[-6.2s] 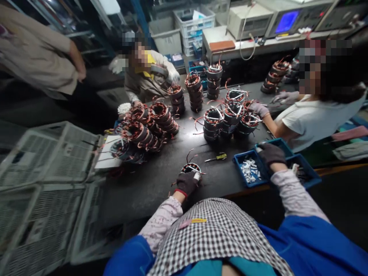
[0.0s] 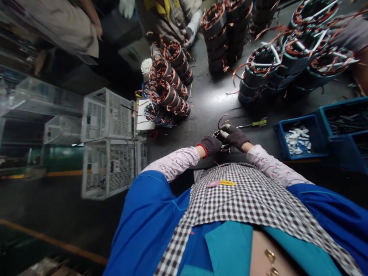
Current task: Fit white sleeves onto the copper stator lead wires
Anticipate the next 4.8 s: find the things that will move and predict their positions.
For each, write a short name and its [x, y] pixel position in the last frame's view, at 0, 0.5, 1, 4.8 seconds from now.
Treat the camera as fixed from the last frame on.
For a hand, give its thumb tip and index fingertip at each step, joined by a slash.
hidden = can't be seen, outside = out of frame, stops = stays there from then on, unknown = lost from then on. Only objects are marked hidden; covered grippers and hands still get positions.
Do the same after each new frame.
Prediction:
stator with white-sleeved leads: [223, 140] [222, 144] [222, 143] [182, 138]
left hand: [219, 146]/[217, 148] [221, 142]/[218, 145] [232, 148]/[230, 141] unknown
right hand: [221, 133]/[219, 130] [220, 138]/[219, 137] [245, 135]/[246, 132] [218, 141]/[217, 139]

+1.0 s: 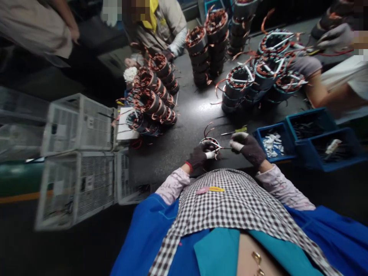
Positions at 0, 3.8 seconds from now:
stator with white-sleeved leads: [210, 150] [169, 146]
right hand: [230, 142]/[231, 139] [206, 148]/[204, 146]

